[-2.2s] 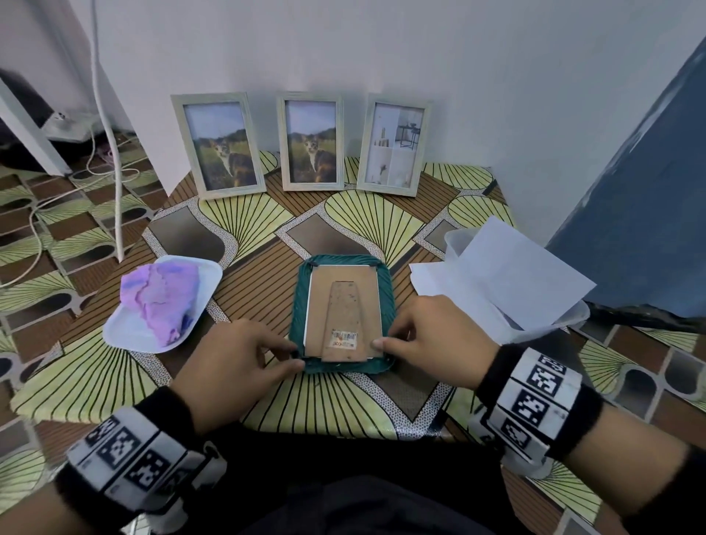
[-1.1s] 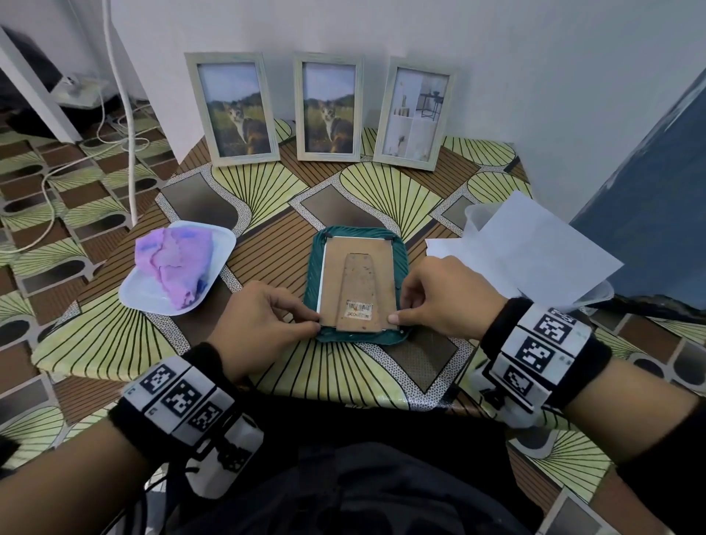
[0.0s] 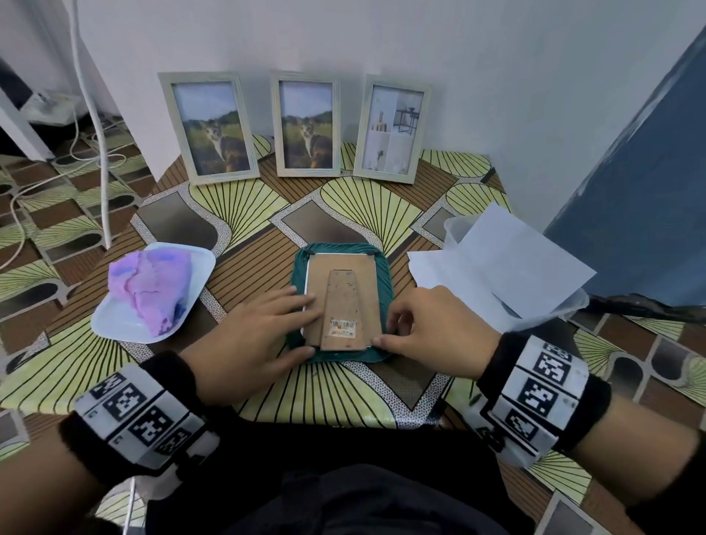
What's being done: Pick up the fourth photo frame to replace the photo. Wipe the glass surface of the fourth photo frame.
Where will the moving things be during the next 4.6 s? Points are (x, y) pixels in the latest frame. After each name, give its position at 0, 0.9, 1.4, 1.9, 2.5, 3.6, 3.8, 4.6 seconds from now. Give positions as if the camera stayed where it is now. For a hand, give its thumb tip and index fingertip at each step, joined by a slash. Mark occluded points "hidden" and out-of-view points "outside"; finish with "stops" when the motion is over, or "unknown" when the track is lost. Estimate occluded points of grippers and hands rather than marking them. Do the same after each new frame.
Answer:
green woven photo frame: (342, 301) (327, 282) (328, 283) (330, 293) (326, 305) (319, 294) (312, 299) (309, 304)
left hand: (315, 349)/(324, 304) (314, 344)/(318, 298) (314, 343)/(318, 289) (327, 353)/(318, 278) (273, 337)/(307, 294) (281, 324)/(278, 276) (262, 339)/(268, 295) (168, 307)/(172, 277)
right hand: (369, 338)/(392, 336) (368, 307)/(377, 308) (364, 309)/(375, 313) (365, 285)/(374, 296) (376, 280)/(375, 269) (360, 247)/(352, 259) (343, 250)/(349, 244) (325, 308)/(331, 266)

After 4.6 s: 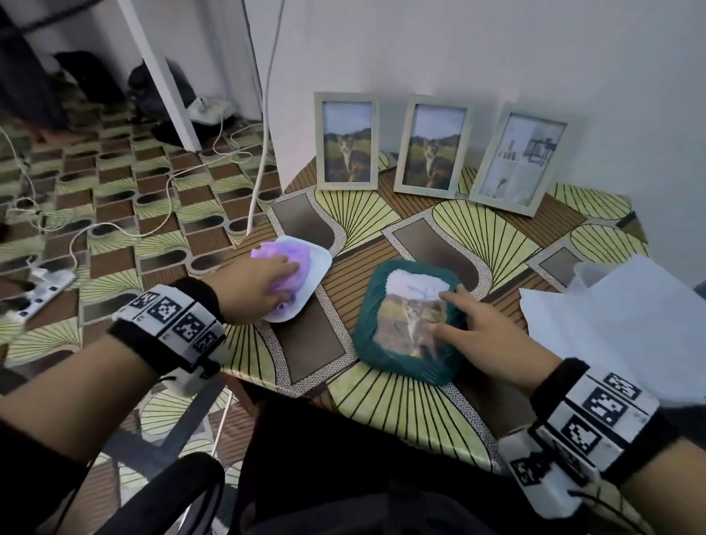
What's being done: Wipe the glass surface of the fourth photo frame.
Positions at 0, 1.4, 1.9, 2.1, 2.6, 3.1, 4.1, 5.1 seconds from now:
green woven photo frame: (410, 320) (415, 322) (423, 327) (429, 330) (441, 327) (448, 333) (444, 332) (442, 331)
purple cloth: (285, 268) (400, 318) (427, 306) (436, 315) (441, 340) (447, 303) (459, 324) (448, 365)
left hand: (291, 294)/(295, 269) (387, 330)/(384, 273) (404, 362)/(398, 276) (412, 365)/(404, 276) (422, 377)/(410, 272) (420, 384)/(414, 273) stops
right hand: (428, 327)/(437, 287) (393, 296)/(398, 288) (441, 325)/(413, 306) (452, 337)/(426, 325) (457, 359)/(429, 348) (468, 325)/(439, 307) (485, 340)/(454, 329) (479, 383)/(442, 386)

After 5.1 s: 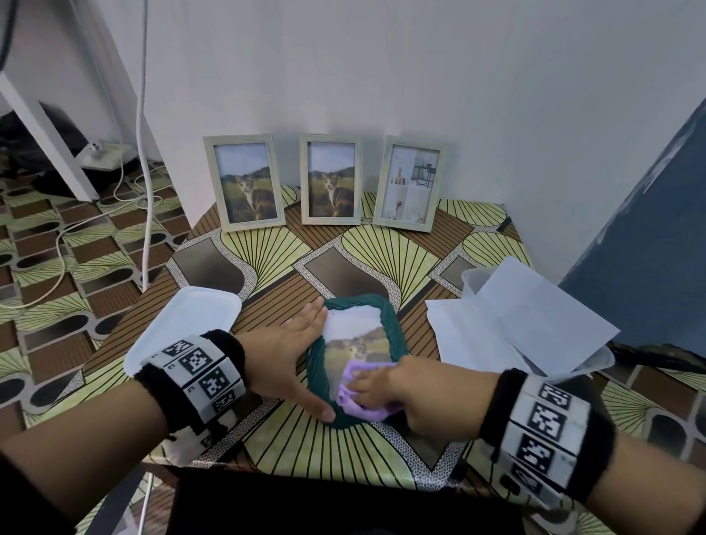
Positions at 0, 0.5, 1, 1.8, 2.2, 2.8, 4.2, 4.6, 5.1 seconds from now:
green woven photo frame: (356, 357) (361, 362) (361, 365) (359, 352) (354, 344) (359, 361) (369, 346) (367, 343) (364, 342)
purple cloth: (364, 392) (371, 335) (335, 329) (379, 373) (399, 384) (265, 282) (191, 322) stops
left hand: (333, 418)/(326, 305) (334, 418)/(328, 304) (332, 417)/(328, 300) (336, 398)/(334, 307) (385, 400)/(405, 364) (264, 297)/(269, 255) (330, 344)/(344, 307) (321, 352)/(336, 295) (315, 344)/(314, 265)
right hand: (395, 402)/(363, 413) (400, 342)/(389, 351) (336, 337)/(344, 345) (382, 333)/(370, 306) (407, 318)/(384, 341) (396, 332)/(389, 323) (407, 330)/(411, 312) (416, 316)/(402, 311) (413, 295)/(400, 264)

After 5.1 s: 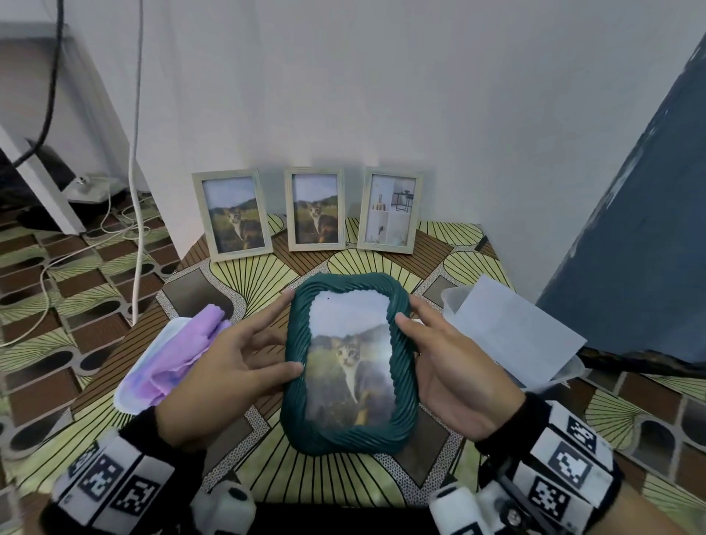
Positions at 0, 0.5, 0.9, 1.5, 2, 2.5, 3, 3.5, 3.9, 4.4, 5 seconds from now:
green woven photo frame: (350, 364) (350, 362) (360, 329) (462, 191) (481, 192) (468, 212) (470, 211) (476, 207) stops
stack of white papers: (439, 338) (439, 338) (439, 338) (439, 338) (439, 338) (439, 338) (439, 338) (439, 338) (473, 350) (476, 354) (448, 321)
left hand: (302, 369)/(298, 293) (302, 362)/(302, 297) (311, 328)/(314, 252) (426, 176)/(425, 118) (456, 180)/(456, 147) (451, 208)/(446, 179) (453, 188)/(444, 166) (431, 239)/(444, 226) (440, 338)/(425, 311) (440, 350)/(426, 324) (400, 324)/(410, 291)
right hand: (393, 317)/(379, 288) (390, 322)/(391, 285) (409, 296)/(398, 265) (519, 150)/(515, 116) (521, 165)/(520, 147) (500, 189)/(498, 177) (499, 177)/(501, 182) (526, 213)/(517, 223) (543, 314)/(533, 307) (570, 336)/(558, 348) (560, 336)/(551, 348)

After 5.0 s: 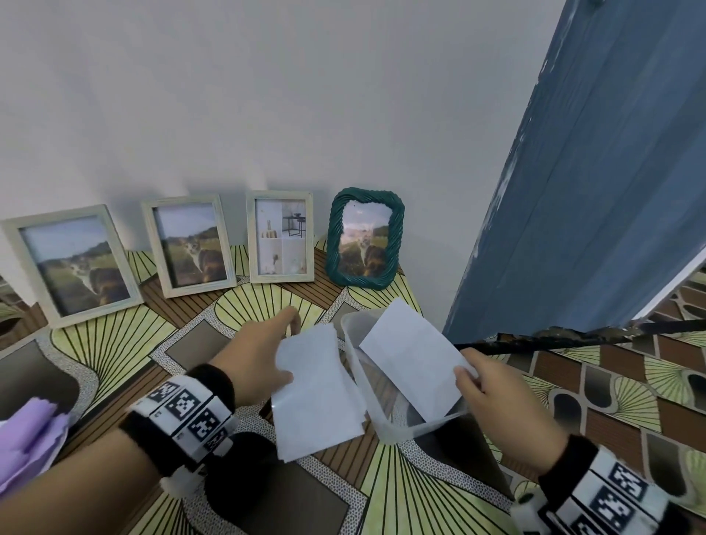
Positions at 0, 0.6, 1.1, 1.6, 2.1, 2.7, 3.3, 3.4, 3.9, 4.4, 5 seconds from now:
stack of white papers: (316, 392) (241, 377) (235, 407) (248, 366) (252, 389) (236, 376) (347, 283) (387, 295) (407, 352) (391, 363) (400, 361)
single white paper sheet: (417, 359) (389, 357) (375, 390) (375, 390) (375, 390) (375, 390) (375, 390) (375, 390) hidden hidden hidden
clear plastic container: (399, 381) (383, 383) (386, 388) stops
left hand: (291, 376)/(297, 337) (217, 375)/(223, 324) (213, 395)/(226, 348) (211, 364)/(204, 311) (227, 383)/(213, 324) (206, 398)/(209, 345) (310, 336)/(298, 279) (345, 349)/(322, 297) (359, 387)/(370, 331) (356, 390)/(344, 322) (358, 390)/(339, 322)
right hand: (454, 365)/(447, 379) (389, 351)/(387, 317) (259, 377)/(265, 346) (278, 343)/(260, 323) (284, 377)/(267, 334) (274, 380)/(246, 349) (398, 287)/(364, 244) (433, 287)/(402, 246) (439, 335)/(412, 296) (422, 344)/(404, 340) (427, 347)/(417, 335)

